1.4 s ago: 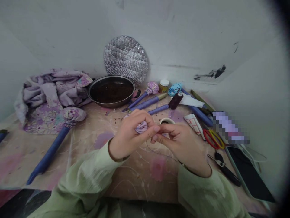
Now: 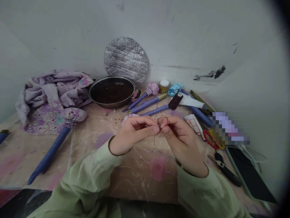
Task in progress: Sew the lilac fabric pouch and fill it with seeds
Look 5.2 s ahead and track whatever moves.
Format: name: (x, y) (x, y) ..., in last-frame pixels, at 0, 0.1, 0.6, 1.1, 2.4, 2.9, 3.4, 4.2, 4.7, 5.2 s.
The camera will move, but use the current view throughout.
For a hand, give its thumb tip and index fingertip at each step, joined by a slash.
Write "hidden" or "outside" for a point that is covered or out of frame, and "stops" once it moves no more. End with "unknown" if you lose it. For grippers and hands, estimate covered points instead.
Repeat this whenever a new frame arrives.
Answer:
needle with dark thread: (159, 126) (159, 126) (160, 126) (161, 126) (164, 127) (166, 127) (168, 126) (169, 124) (170, 123) (171, 123)
left hand: (162, 129)/(159, 133) (161, 129)/(159, 133) (162, 131)/(159, 133) (161, 134)/(161, 132) (161, 130)/(165, 132) (166, 134)/(166, 139) (165, 133)/(162, 139) (159, 131)/(156, 138) (160, 132)/(155, 139) (159, 133)/(156, 140)
right hand: (162, 126)/(161, 128) (162, 128)/(160, 129) (163, 130)/(159, 131) (163, 129)/(161, 128) (169, 128)/(169, 126) (171, 125)/(170, 124) (175, 123)/(174, 121) (177, 121)/(176, 119) (178, 119)/(178, 118) (179, 118)/(179, 117)

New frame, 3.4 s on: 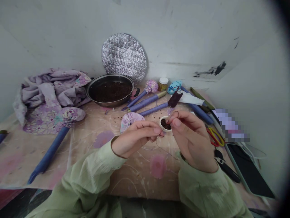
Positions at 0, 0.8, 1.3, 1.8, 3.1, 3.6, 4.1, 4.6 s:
needle with dark thread: (166, 124) (167, 122) (168, 121) (169, 121) (171, 121) (171, 120) (169, 122) (171, 130)
left hand: (163, 132)/(160, 137) (157, 129)/(154, 136) (158, 130)/(154, 137) (157, 132)/(154, 138) (156, 127)/(155, 136) (155, 127)/(154, 134) (154, 124)/(156, 128) (163, 134)/(164, 145)
right hand: (174, 121)/(173, 119) (176, 119)/(175, 117) (177, 117)/(177, 115) (178, 116)/(178, 115) (182, 113)/(183, 114) (183, 114)/(184, 113) (178, 116)/(180, 116) (185, 118)/(188, 127)

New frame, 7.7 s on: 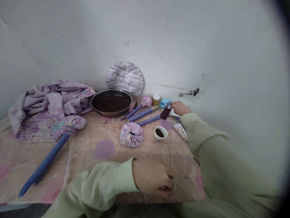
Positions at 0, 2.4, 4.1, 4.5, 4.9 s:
lilac fabric pouch: (132, 134) (132, 134) (135, 133) (140, 137) (141, 138)

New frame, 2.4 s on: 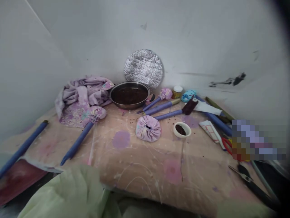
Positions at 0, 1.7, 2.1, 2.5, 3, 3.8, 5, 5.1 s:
lilac fabric pouch: (148, 128) (151, 127) (156, 131) (157, 132) (154, 134) stops

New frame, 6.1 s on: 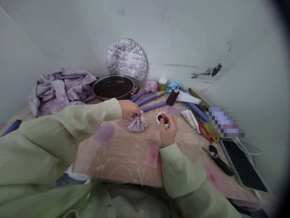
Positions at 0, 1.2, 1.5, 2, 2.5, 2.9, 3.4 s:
lilac fabric pouch: (137, 122) (137, 121) (138, 121) (136, 125) (135, 131) (135, 131) (137, 132)
left hand: (132, 117)/(138, 119) (135, 121)/(133, 122) (140, 123)/(135, 123) (137, 121)/(137, 121) (136, 134)/(138, 118) (136, 128)/(138, 121) (138, 124)/(139, 122)
right hand: (163, 120)/(161, 115) (165, 118)/(164, 114) (163, 119)/(162, 115) (147, 125)/(147, 118) (141, 127)/(138, 121) (142, 124)/(139, 123) (140, 129)/(141, 123)

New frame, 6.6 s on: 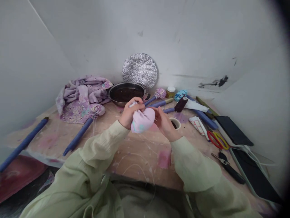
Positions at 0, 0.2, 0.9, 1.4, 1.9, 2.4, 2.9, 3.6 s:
lilac fabric pouch: (142, 119) (145, 135) (141, 132) (149, 132) (148, 134) (148, 133) (148, 132) (152, 131)
left hand: (144, 105)/(142, 104) (151, 123)/(148, 120) (147, 123)/(145, 123) (155, 128)/(156, 122) (148, 127)/(147, 126) (148, 125)/(148, 123) (148, 123)/(150, 123) (151, 121)/(148, 121)
right hand: (160, 106)/(148, 108) (156, 123)/(151, 123) (247, 126)/(252, 117) (187, 123)/(182, 122) (150, 127)/(151, 127) (152, 124)/(150, 124) (153, 125)/(150, 120) (156, 122)/(152, 117)

